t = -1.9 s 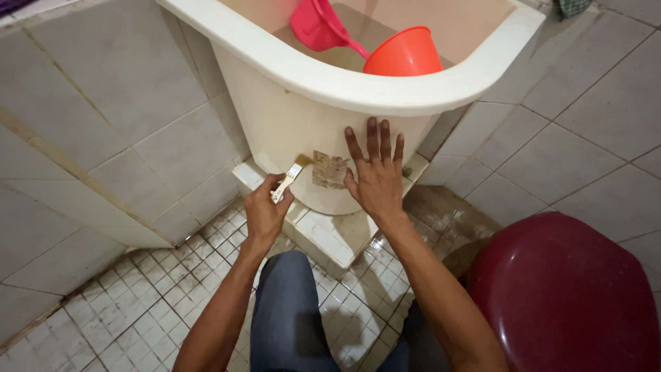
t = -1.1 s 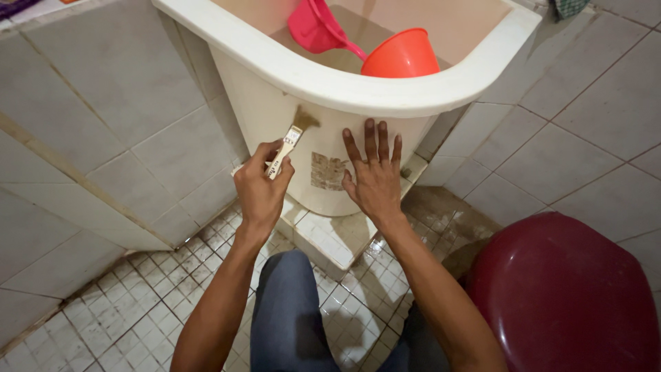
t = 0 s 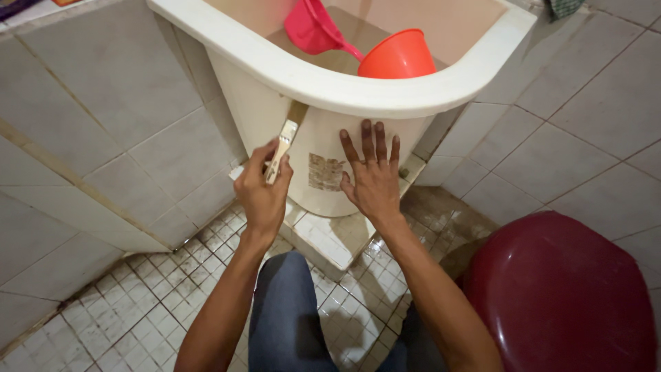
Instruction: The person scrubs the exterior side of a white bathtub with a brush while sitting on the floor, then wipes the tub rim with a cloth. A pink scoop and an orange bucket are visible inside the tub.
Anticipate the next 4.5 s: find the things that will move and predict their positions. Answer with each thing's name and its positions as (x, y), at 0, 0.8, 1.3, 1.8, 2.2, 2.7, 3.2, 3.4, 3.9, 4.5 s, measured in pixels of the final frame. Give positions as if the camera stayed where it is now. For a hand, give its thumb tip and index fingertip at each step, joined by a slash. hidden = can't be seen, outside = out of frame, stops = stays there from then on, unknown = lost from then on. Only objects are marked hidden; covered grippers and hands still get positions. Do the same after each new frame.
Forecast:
small paintbrush with pale handle: (285, 138) (290, 176) (288, 193) (285, 206) (285, 214) (281, 206) (277, 192) (276, 186) (274, 167) (277, 139)
left hand: (286, 160)/(277, 141) (288, 191)/(282, 177) (283, 209)/(279, 198) (281, 219)/(278, 209) (280, 226)/(279, 217) (279, 217)/(275, 206) (274, 206)/(270, 195) (272, 200)/(268, 189) (271, 182)/(265, 170) (274, 158)/(267, 142)

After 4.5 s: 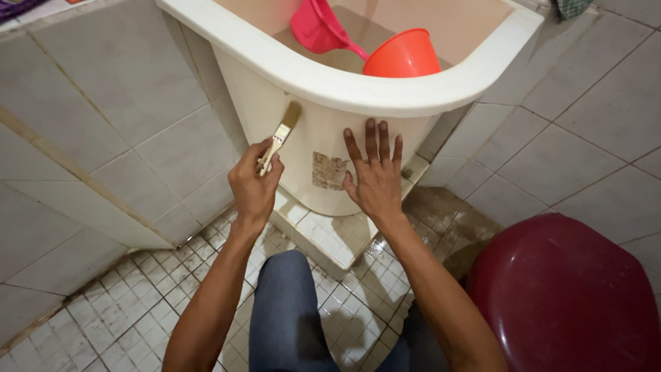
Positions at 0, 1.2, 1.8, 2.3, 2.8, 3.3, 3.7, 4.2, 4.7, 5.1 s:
small paintbrush with pale handle: (280, 136) (278, 127) (277, 148) (280, 172) (279, 189) (279, 196) (267, 194) (271, 175) (264, 160) (261, 158)
left hand: (277, 155)/(270, 139) (278, 146)/(270, 129) (275, 165)/(268, 151) (276, 188)/(271, 175) (275, 202)/(272, 192) (275, 208)/(273, 197) (267, 204)/(265, 194) (266, 183)/(263, 172) (255, 168)/(256, 158) (251, 164)/(252, 155)
right hand: (348, 175)/(347, 131) (348, 174)/(346, 131) (347, 174)/(347, 131) (347, 174)/(347, 132) (348, 171)/(349, 130) (342, 166)/(348, 131) (326, 152)/(338, 136) (337, 160)/(356, 146) (339, 165)/(358, 150) (344, 168)/(359, 152)

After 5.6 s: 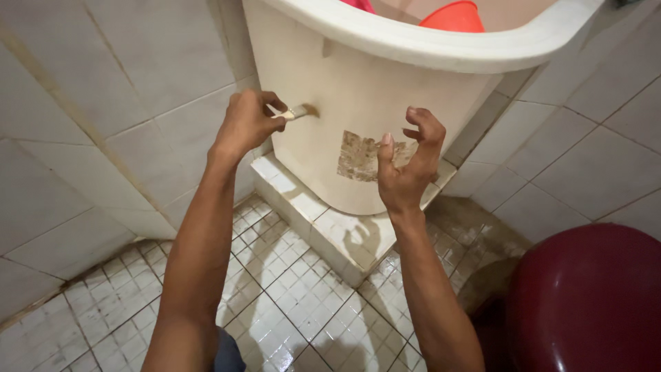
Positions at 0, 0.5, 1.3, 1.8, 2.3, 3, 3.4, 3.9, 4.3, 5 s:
small paintbrush with pale handle: (291, 114) (290, 80) (287, 85) (287, 57) (293, 107) (293, 145) (288, 168) (289, 187) (290, 193) (284, 171)
left hand: (280, 123)/(281, 110) (279, 94)/(277, 77) (277, 96)/(275, 81) (281, 74)/(279, 58) (283, 123)/(282, 109) (285, 159)/(288, 156) (279, 177)/(284, 173) (283, 195)/(285, 192) (283, 202)/(285, 199) (274, 181)/(274, 180)
right hand: (388, 135)/(411, 113) (389, 135)/(412, 112) (390, 134)/(416, 110) (386, 135)/(412, 110) (383, 136)/(408, 111) (379, 136)/(403, 110) (377, 135)/(401, 110) (372, 136)/(393, 112) (372, 136)/(391, 113) (368, 135)/(387, 110)

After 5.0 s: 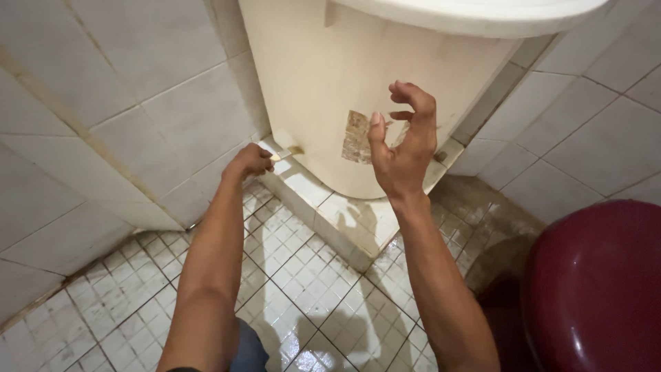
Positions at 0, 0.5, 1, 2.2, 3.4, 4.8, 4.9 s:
small paintbrush with pale handle: (279, 156) (278, 137) (271, 114) (267, 44) (252, 17) (275, 131) (276, 136)
left hand: (269, 167)/(269, 166) (266, 146)/(270, 145) (260, 126)/(260, 113) (256, 63)/(251, 44) (251, 30)/(246, 9) (265, 143)/(267, 135) (265, 147)/(268, 139)
right hand: (377, 115)/(401, 86) (379, 118)/(402, 88) (372, 120)/(385, 94) (332, 151)/(340, 120) stops

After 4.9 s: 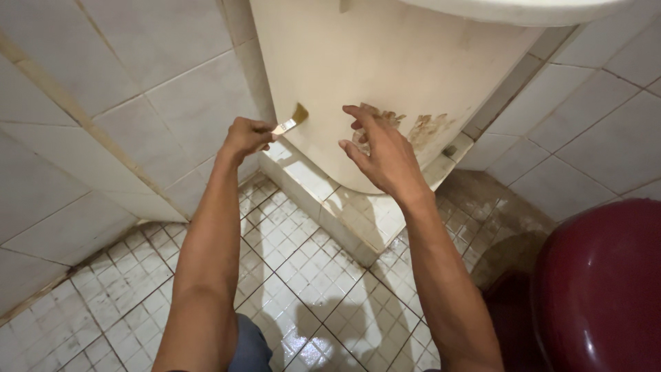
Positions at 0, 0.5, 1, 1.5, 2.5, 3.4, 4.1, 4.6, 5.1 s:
small paintbrush with pale handle: (283, 127) (285, 149) (288, 163) (283, 159) (273, 118) (267, 69) (268, 31) outside (255, 1)
left hand: (273, 138)/(275, 130) (279, 159)/(277, 150) (280, 172)/(279, 164) (277, 167)/(277, 159) (263, 127)/(262, 117) (254, 80)/(256, 70) (257, 50)/(252, 29) (264, 17)/outside (249, 21)/(248, 3)
right hand: (340, 145)/(347, 107) (340, 147)/(346, 111) (340, 150)/(345, 117) stops

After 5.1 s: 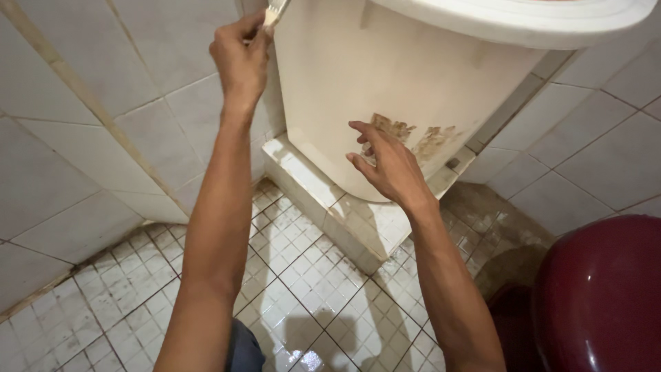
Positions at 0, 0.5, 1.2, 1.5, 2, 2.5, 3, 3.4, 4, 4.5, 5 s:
small paintbrush with pale handle: (274, 11) (277, 18) (285, 62) (287, 90) (288, 129) (290, 155) (291, 168) (285, 166) (279, 142) (276, 121) (276, 101)
left hand: (267, 29)/(266, 13) (271, 36)/(267, 22) (279, 77)/(275, 62) (282, 106)/(279, 92) (282, 140)/(281, 131) (285, 164)/(283, 155) (284, 176)/(282, 169) (277, 174)/(275, 166) (273, 150)/(271, 142) (266, 128)/(268, 118) (264, 109)/(266, 100)

